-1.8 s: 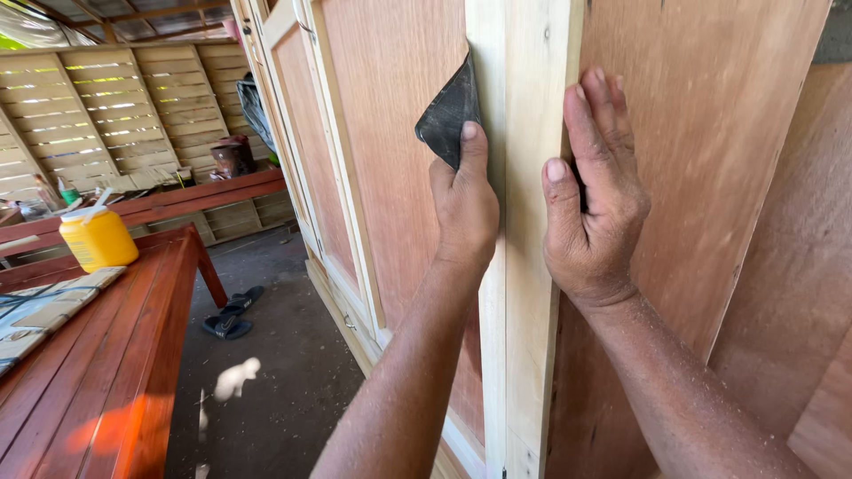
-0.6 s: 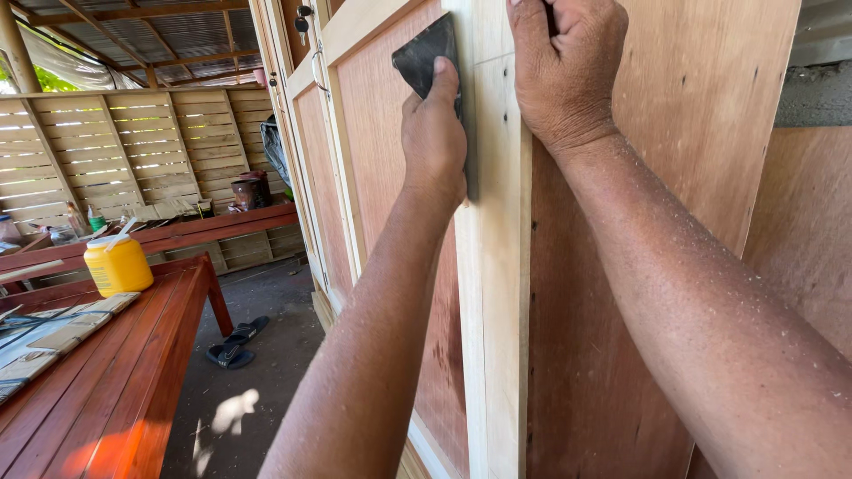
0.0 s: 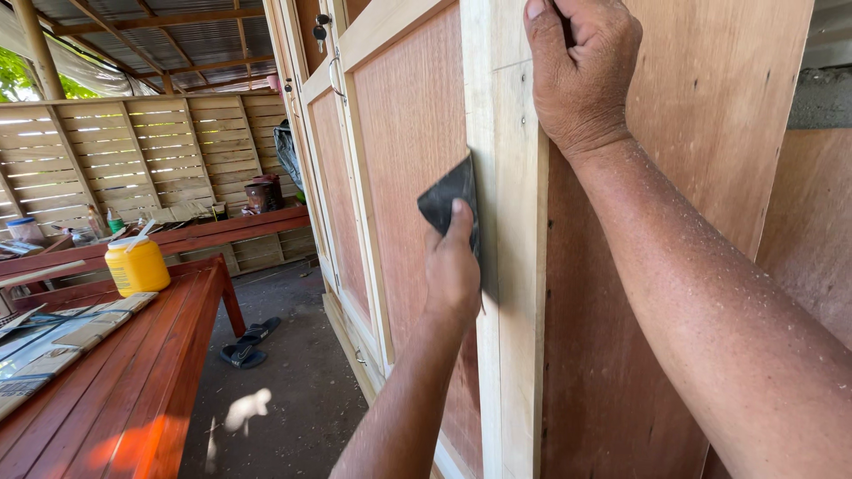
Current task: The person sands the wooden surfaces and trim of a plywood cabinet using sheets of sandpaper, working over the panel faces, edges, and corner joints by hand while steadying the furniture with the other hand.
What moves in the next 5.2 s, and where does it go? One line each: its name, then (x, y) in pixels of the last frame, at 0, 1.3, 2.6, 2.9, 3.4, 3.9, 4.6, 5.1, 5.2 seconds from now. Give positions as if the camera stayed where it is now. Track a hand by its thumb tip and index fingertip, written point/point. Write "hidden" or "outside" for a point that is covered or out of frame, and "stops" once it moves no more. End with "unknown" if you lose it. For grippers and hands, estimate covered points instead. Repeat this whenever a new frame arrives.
folded black and tan sandpaper sheet: (450, 200) (485, 230) (628, 132) (628, 140) (540, 256) (547, 279) (546, 117) (550, 99) (543, 18)
left hand: (457, 222)/(460, 226) (541, 239)/(528, 177) (644, 171)/(651, 132) (565, 122)/(584, 124) (466, 204)/(458, 189) (471, 210)/(468, 197) (475, 212)/(475, 198) (479, 218)/(477, 201) (479, 211)/(473, 191)
right hand: (542, 8)/(538, 35) (623, 20)/outside (687, 149)/(647, 98) (724, 155)/(652, 124) (498, 307)/(511, 250) (505, 325)/(517, 267) (511, 217)/(508, 154) (511, 190)/(514, 122) (513, 109)/(523, 35)

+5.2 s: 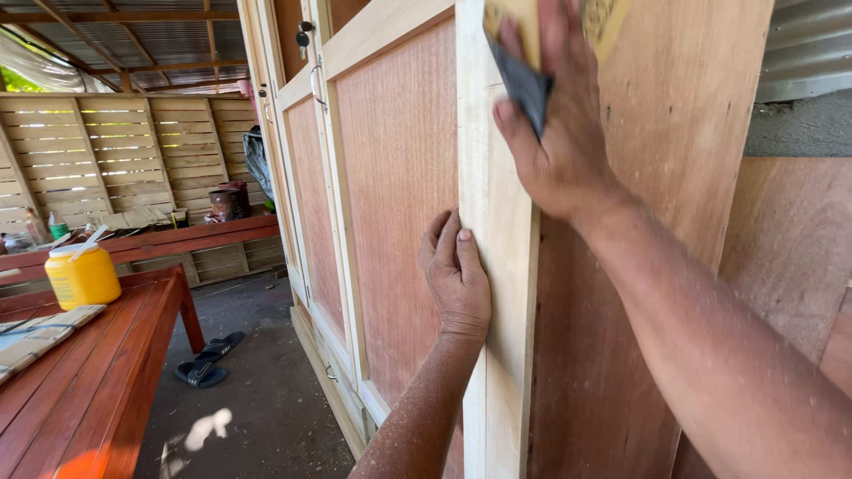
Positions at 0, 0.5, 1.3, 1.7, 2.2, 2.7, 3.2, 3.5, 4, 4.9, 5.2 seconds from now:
folded black and tan sandpaper sheet: (535, 37) (537, 20) (528, 9) outside outside (521, 86) (513, 155) (518, 61) (515, 122) (514, 146) (506, 253)
left hand: (464, 225)/(456, 205) (476, 163)/(451, 141) (474, 164)/(451, 144) (474, 163)/(450, 144) (474, 163)/(452, 144) (455, 176)/(459, 157) (448, 187)/(456, 174) (447, 196)/(454, 185) (444, 197)/(454, 188) stops
right hand: (503, 125)/(514, 53) (502, 34)/(514, 13) (492, 64)/outside outside (483, 42)/outside (487, 169)/(486, 108) (479, 233)/(467, 173) (485, 177)/(484, 113) (490, 220)/(479, 172) (498, 240)/(483, 195) (490, 326)/(469, 279)

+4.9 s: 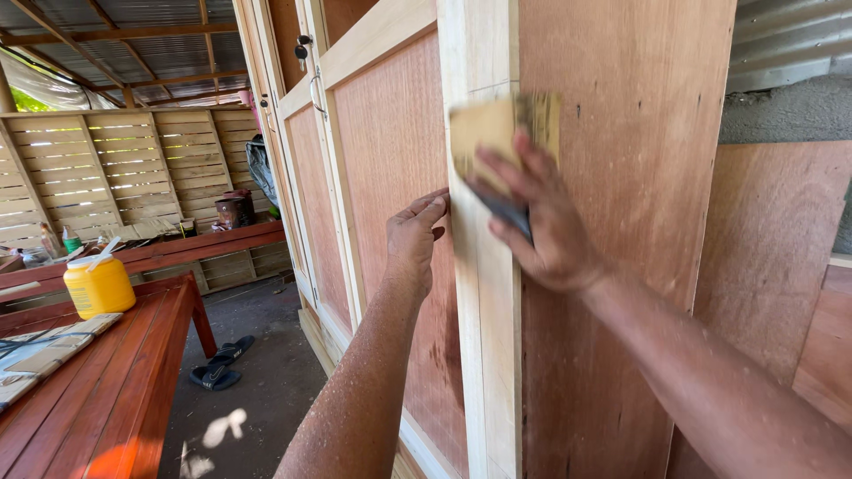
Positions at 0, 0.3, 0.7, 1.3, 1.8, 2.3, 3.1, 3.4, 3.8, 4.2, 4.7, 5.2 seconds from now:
folded black and tan sandpaper sheet: (502, 146) (498, 247) (532, 161) (560, 201) (560, 203) (561, 145) (573, 24) (575, 59) (554, 87) (519, 161) (512, 236) (502, 318)
left hand: (439, 200)/(450, 193) (446, 199)/(451, 193) (445, 187)/(445, 184) (474, 157)/(437, 140) (466, 163)/(432, 144) (464, 165)/(432, 145) (470, 166)/(437, 147) (470, 166)/(436, 146) (470, 168)/(439, 146) (422, 177)/(440, 155) (396, 186)/(441, 165) (396, 190)/(446, 171)
right hand: (491, 235)/(474, 194) (486, 315)/(464, 272) (509, 221)/(515, 175) (536, 245)/(537, 236) (524, 250)/(523, 243) (522, 202)/(522, 195) (525, 63)/(530, 54) (518, 87)/(523, 79) (489, 145)/(530, 63) (482, 238)/(474, 170) (482, 291)/(468, 244) (489, 356)/(461, 326)

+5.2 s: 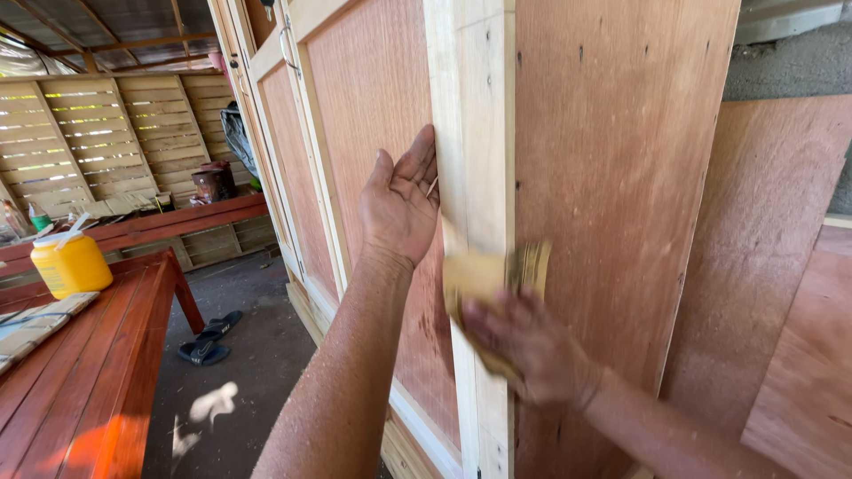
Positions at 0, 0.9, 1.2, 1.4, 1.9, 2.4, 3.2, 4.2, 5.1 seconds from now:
folded black and tan sandpaper sheet: (493, 286) (496, 300) (485, 328) (485, 296) (493, 322) (541, 325) (556, 397) (547, 400) (551, 392)
left hand: (377, 152)/(431, 131) (380, 154)/(427, 136) (396, 125)/(422, 111) (458, 73)/(420, 45) (519, 118)/(443, 70) (517, 123)/(481, 109) (528, 202)/(456, 155) (479, 366)/(449, 329) (456, 368)/(457, 333)
right hand: (479, 326)/(449, 295) (482, 361)/(459, 338) (483, 386)/(454, 364) (480, 365)/(456, 342) (483, 403)/(473, 375) (513, 401)/(512, 372) (521, 432)/(518, 422) (518, 433)/(516, 427) (525, 428)/(523, 419)

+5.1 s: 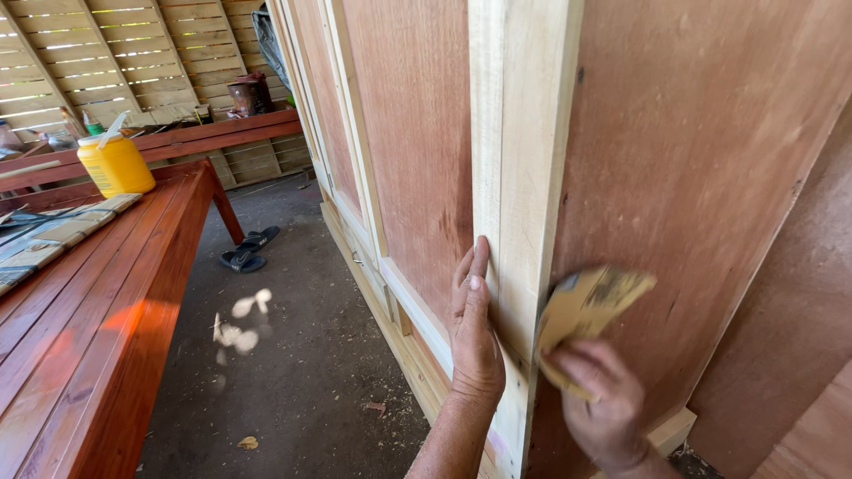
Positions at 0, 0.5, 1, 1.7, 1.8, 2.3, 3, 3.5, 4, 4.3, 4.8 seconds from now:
folded black and tan sandpaper sheet: (586, 310) (588, 303) (586, 323) (573, 373) (582, 333) (573, 368) (571, 392) (572, 392) (575, 378) (582, 349) (586, 343)
left hand: (475, 274)/(482, 240) (450, 284)/(473, 259) (450, 290)/(469, 264) (457, 288)/(473, 263) (455, 289)/(473, 264) (451, 285)/(469, 260) (453, 297)/(463, 272) (457, 298)/(468, 271) stops
right hand: (551, 346)/(548, 337) (550, 339)/(548, 331) (540, 355)/(539, 350) (535, 401)/(534, 394) (545, 373)/(542, 372) (536, 408)/(535, 405) (531, 411)/(532, 417) (533, 413)/(534, 419) (538, 408)/(540, 409) (549, 396)/(546, 399) (553, 393)/(550, 387)

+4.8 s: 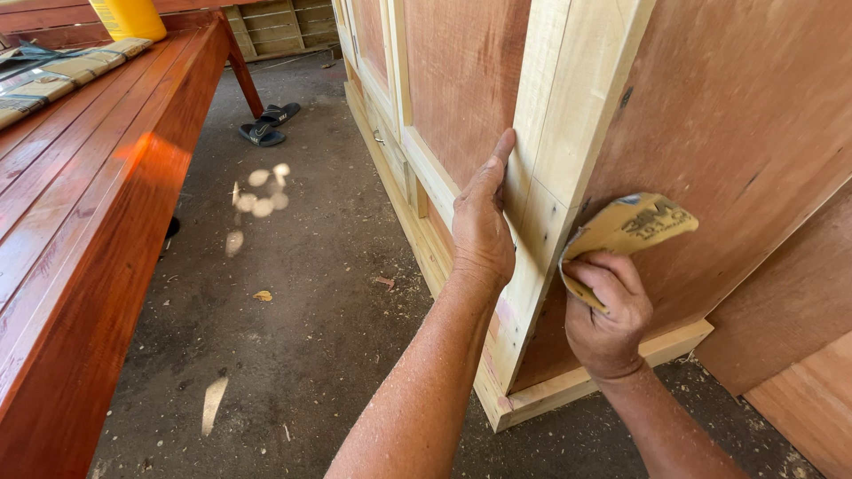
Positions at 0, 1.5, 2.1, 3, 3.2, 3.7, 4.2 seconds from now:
folded black and tan sandpaper sheet: (622, 232) (605, 274) (550, 325) (555, 325) (519, 382) stops
right hand: (571, 280)/(569, 274) (558, 301)/(559, 304) (514, 349)/(517, 344) (518, 356)/(519, 347) (516, 396)/(503, 386) stops

